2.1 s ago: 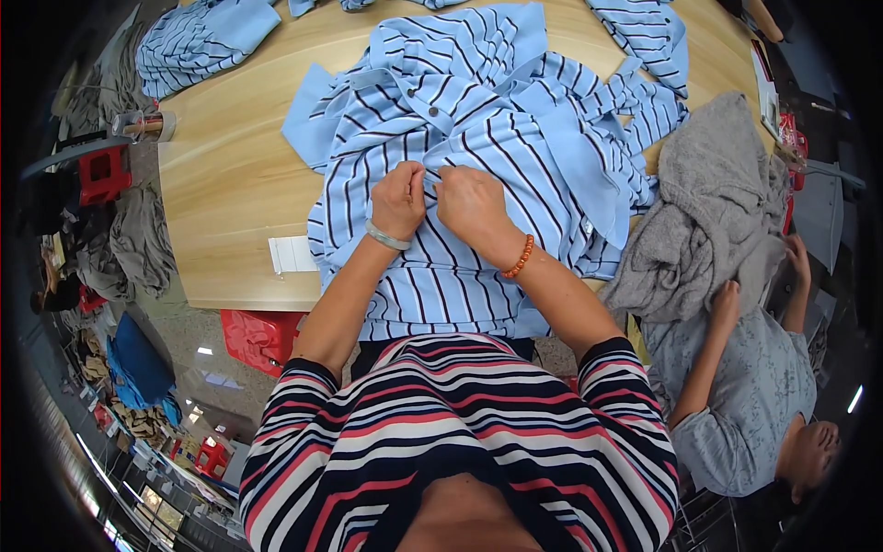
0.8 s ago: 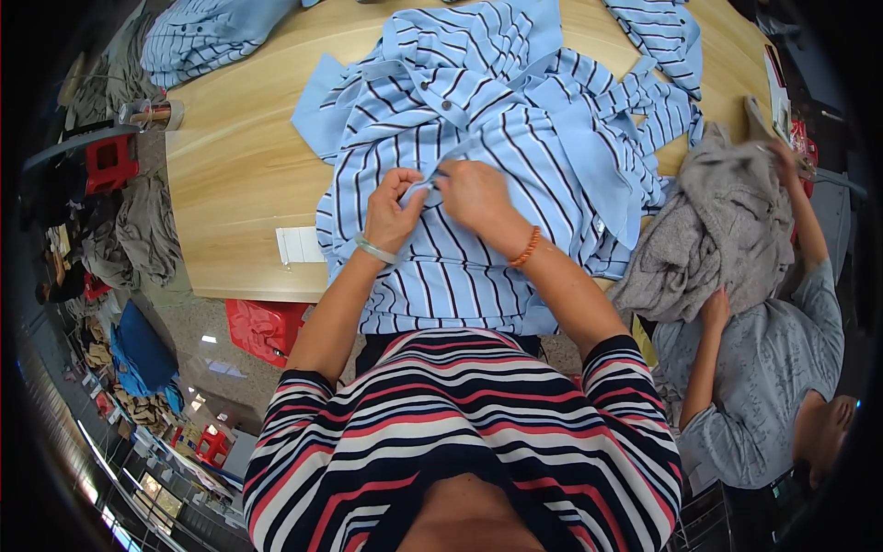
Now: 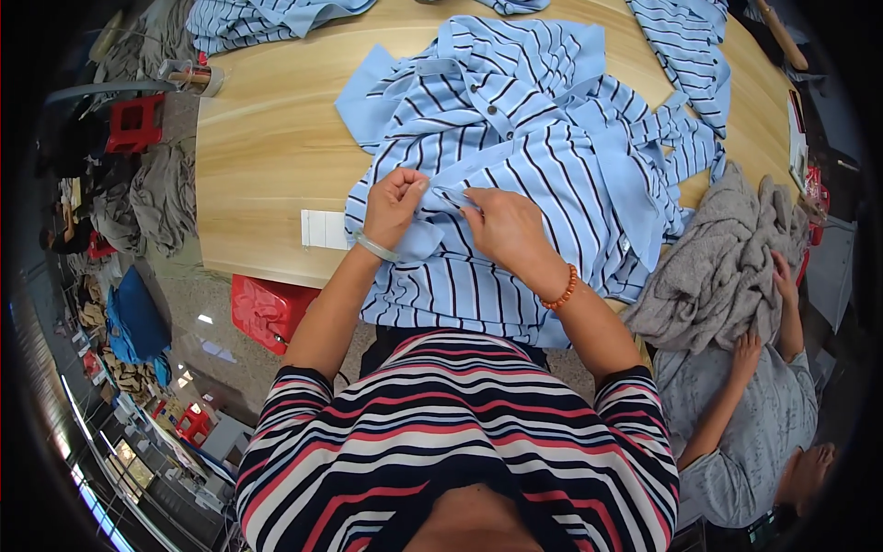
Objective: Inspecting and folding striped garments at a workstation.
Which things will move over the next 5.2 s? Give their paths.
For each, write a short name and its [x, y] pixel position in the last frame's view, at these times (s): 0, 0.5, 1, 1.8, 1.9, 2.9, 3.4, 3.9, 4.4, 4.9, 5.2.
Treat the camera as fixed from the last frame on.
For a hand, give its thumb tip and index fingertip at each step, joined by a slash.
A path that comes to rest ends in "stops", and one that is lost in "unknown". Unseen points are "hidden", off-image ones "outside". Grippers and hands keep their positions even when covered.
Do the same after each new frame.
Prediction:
light blue striped polo shirt: [517, 214] [509, 232] [511, 211] [510, 213] [511, 217] [510, 219] [494, 219] [495, 224] [470, 227] [485, 227] [510, 230]
small metal thread snips: [461, 200] [468, 207] [474, 206] [441, 215] [433, 214] [413, 211] [454, 242] [404, 240] [407, 233] [533, 206] [593, 196]
left hand: [426, 185]/[430, 185] [441, 196]/[441, 197] [404, 206]/[409, 199] [400, 199]/[400, 185] [404, 208]/[405, 191] [404, 224]/[403, 220] [373, 219]/[377, 211] [372, 227]/[374, 224] [396, 230]/[397, 224] [429, 295]/[438, 291] [422, 247]/[406, 214]
right hand: [468, 210]/[470, 194] [468, 210]/[467, 196] [483, 209]/[484, 201] [447, 226]/[449, 212] [438, 226]/[441, 212] [421, 222]/[423, 206] [465, 256]/[467, 239] [413, 251]/[413, 232] [411, 235]/[412, 224] [556, 156]/[571, 104] [579, 204]/[588, 189]

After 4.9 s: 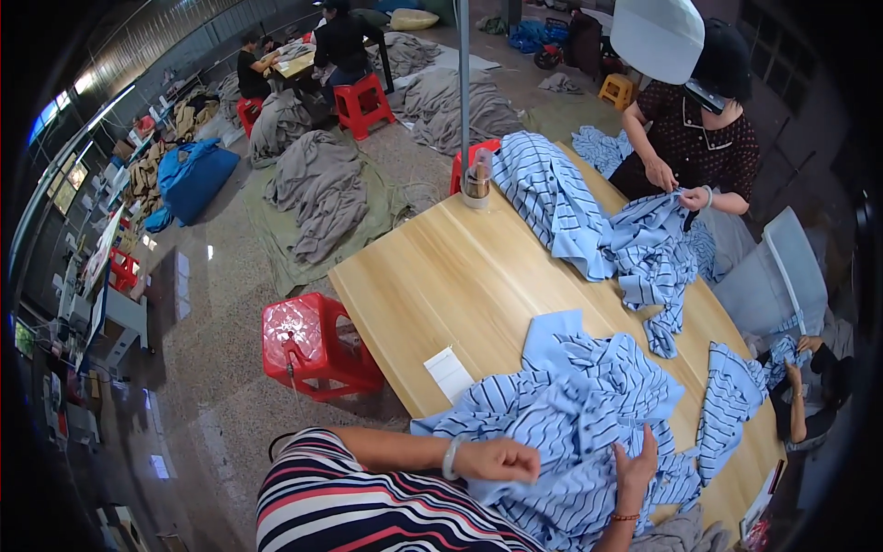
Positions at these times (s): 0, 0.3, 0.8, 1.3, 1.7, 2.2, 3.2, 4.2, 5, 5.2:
light blue striped polo shirt: [566, 462] [552, 476] [559, 494] [509, 512] stops
light blue striped polo shirt: [607, 393] [607, 393] [607, 393] [607, 393] [571, 412] [588, 419] [571, 471] [577, 469] [572, 461] [577, 456]
small metal thread snips: [577, 471] [606, 488] outside [591, 532] [614, 507] [640, 473] [642, 548] [583, 494] [566, 492] [572, 487]
left hand: [526, 474]/[528, 475] [501, 444]/[515, 420] [539, 457]/[552, 459] [521, 432]/[519, 424] [537, 379]/[541, 363] [523, 376]/[531, 374] [478, 477]/[480, 470] [566, 466]/[564, 465] [560, 484]/[561, 477] [539, 476]/[536, 470]
right hand: [614, 452]/[645, 429] [595, 487]/[606, 483] outside [586, 468]/[611, 445] [608, 464]/[623, 452] [636, 482]/[647, 471] [642, 540]/[642, 542] [579, 502]/[590, 492] [567, 491]/[568, 487] [577, 495]/[578, 489]

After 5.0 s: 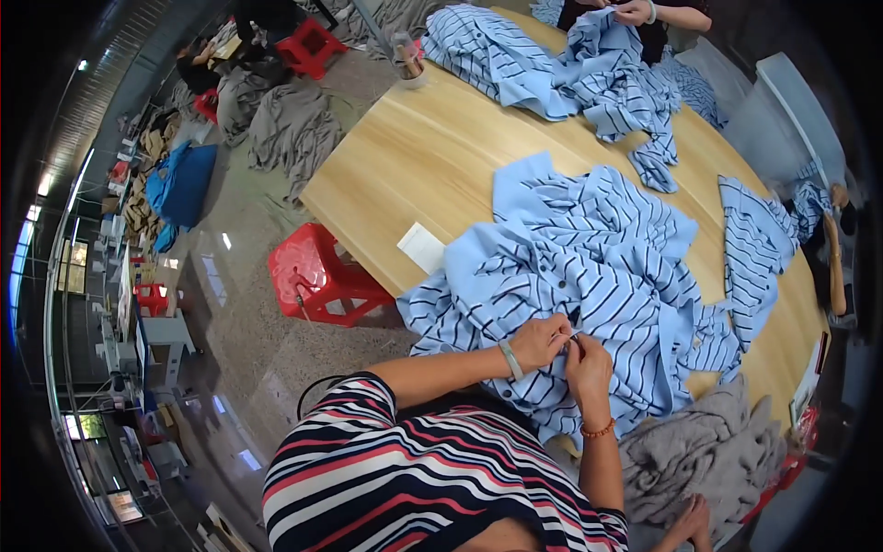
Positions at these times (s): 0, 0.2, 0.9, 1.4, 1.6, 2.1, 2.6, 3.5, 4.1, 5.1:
light blue striped polo shirt: [579, 306] [583, 299] [590, 317] [587, 317] [588, 317] [572, 318] [567, 319] [569, 310] [569, 304] [554, 322]
small metal thread snips: [575, 342] [577, 334] [557, 341] [535, 325] [544, 332] [548, 360] [512, 338] [527, 331] [516, 332] [493, 339]
left hand: [564, 333]/[564, 325] [538, 326]/[535, 320] [528, 310]/[527, 310] [528, 319]/[527, 313] [512, 327]/[514, 314] [488, 306]/[490, 305] [488, 319]/[489, 316] [485, 317]/[481, 309] [496, 353]/[494, 344] [461, 318]/[463, 317]
right hand: [575, 340]/[577, 336] [583, 343]/[585, 337] [559, 353]/[565, 342] [537, 334]/[543, 326] [543, 340]/[549, 331] [553, 371]/[559, 358] [511, 345]/[517, 334] [528, 337]/[533, 329] [518, 334]/[523, 325] [496, 349]/[501, 336]

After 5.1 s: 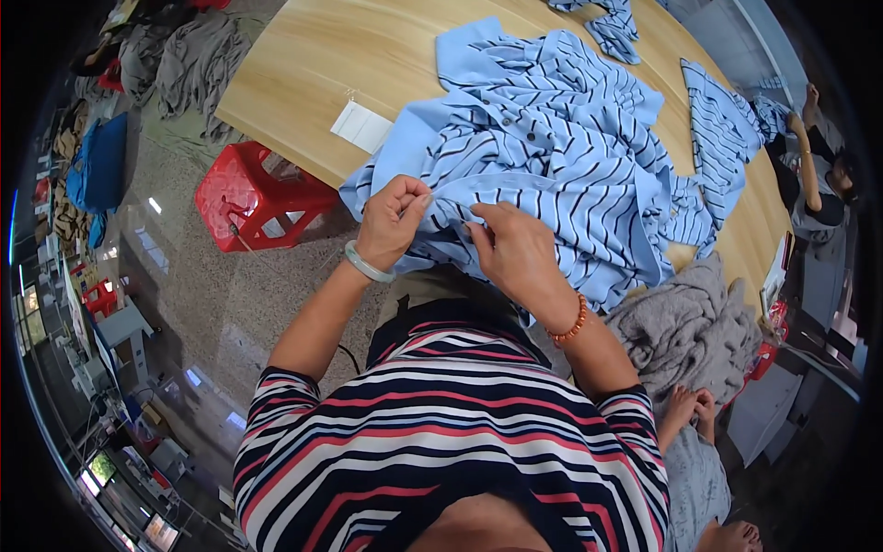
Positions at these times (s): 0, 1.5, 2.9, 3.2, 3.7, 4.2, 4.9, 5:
light blue striped polo shirt: [538, 193] [513, 200] [556, 196] [540, 181] [561, 176] stops
light blue striped polo shirt: [559, 80] [559, 80] [559, 80] [559, 80] [557, 106] [593, 108] [575, 121] [570, 122]
small metal thread snips: [470, 217] [446, 238] [607, 134] [625, 134] [655, 136] [685, 138] hidden hidden
left hand: [427, 198]/[428, 198] [401, 211]/[407, 209] [429, 191]/[425, 187] [505, 169]/[500, 149] [513, 131]/[511, 115] [538, 12]/[543, 16] [500, 105]/[497, 85] [507, 105]/[504, 86]
right hand: [476, 228]/[479, 212] [457, 249]/[458, 233] [598, 142]/[612, 134] [578, 208]/[586, 216] [591, 147]/[605, 125] [682, 154]/[687, 138] [629, 169]/[648, 148] [625, 168]/[639, 150]

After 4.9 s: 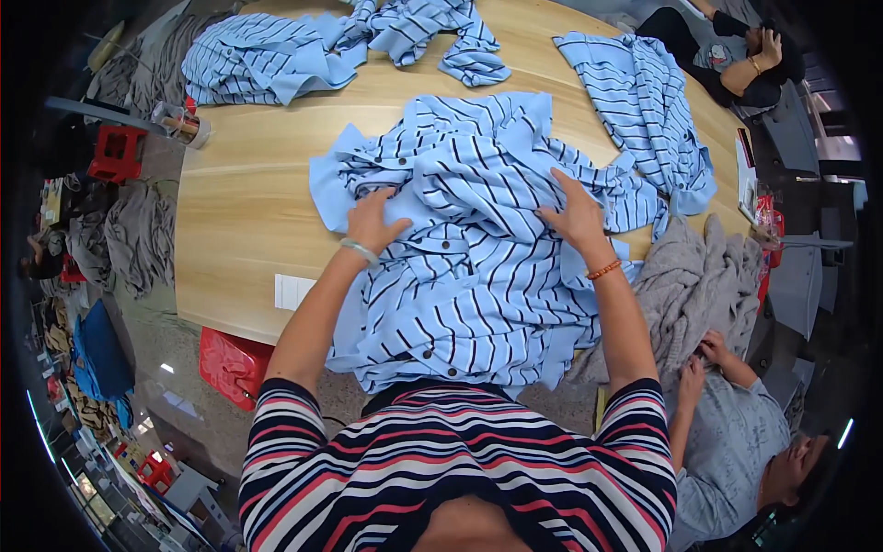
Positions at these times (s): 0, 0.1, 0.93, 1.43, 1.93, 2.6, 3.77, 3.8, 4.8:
light blue striped polo shirt: [476, 186] [473, 187] [492, 295] [495, 282] [491, 273] [490, 266] [499, 281] [499, 281] [488, 283]
small metal thread snips: hidden hidden [607, 314] [529, 323] [508, 307] hidden [499, 314] [496, 314] [496, 329]
left hand: [400, 215]/[388, 195] [406, 209]/[395, 190] [420, 359]/[417, 344] [492, 302]/[487, 295] [490, 299]/[488, 295] [490, 289]/[489, 282] [483, 307]/[481, 306] [484, 309]/[481, 307] [462, 314]/[462, 313]
right hand: [548, 207]/[557, 173] [545, 203]/[552, 175] [608, 330]/[614, 323] [533, 334]/[537, 319] [517, 320]/[519, 307] [533, 324]/[532, 308] [506, 323]/[509, 319] [502, 322]/[505, 317] [505, 342]/[505, 326]

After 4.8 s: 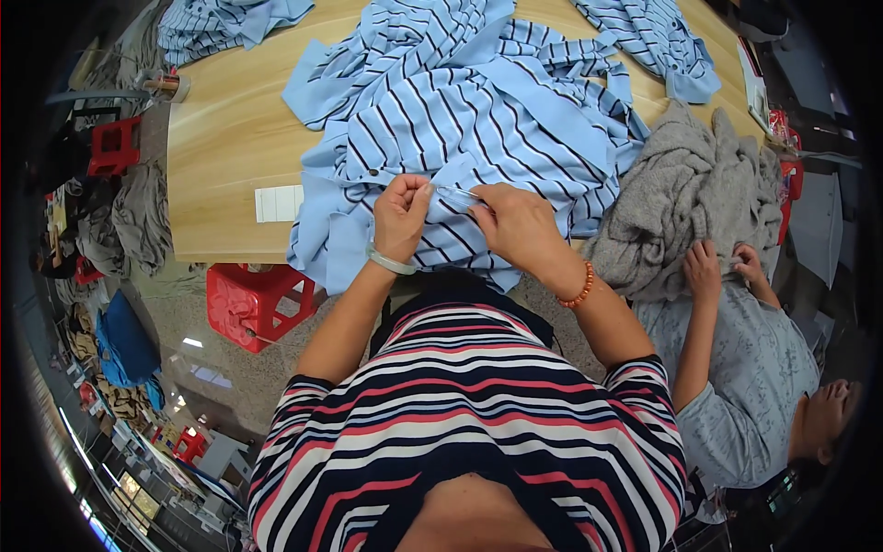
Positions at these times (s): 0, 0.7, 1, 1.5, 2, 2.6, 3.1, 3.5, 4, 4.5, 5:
light blue striped polo shirt: [462, 159] [459, 161] [452, 172] [451, 165] [463, 159] [443, 173] [460, 166] [459, 163] [433, 178] [430, 170] [433, 166]
small metal thread snips: [466, 196] [462, 193] [530, 213] [432, 207] [430, 210] [449, 229] [431, 232] [416, 234] [397, 237] [375, 240] [370, 224]
left hand: [430, 186]/[431, 187] [421, 208]/[416, 202] [388, 197]/[392, 198] [403, 202]/[404, 200] [406, 223]/[403, 217] [370, 221]/[373, 221] [374, 231]/[374, 227] [371, 242]/[369, 239] [346, 232]/[351, 228] [352, 240]/[349, 238] [358, 223]/[355, 220]
right hand: [478, 209]/[478, 192] [468, 205]/[469, 191] [533, 227]/[535, 213] [442, 220]/[440, 204] [437, 222]/[439, 214] [462, 235]/[460, 220] [400, 239]/[403, 231] [426, 238]/[424, 228] [407, 242]/[405, 226] [384, 248]/[383, 235] [374, 228]/[376, 219]

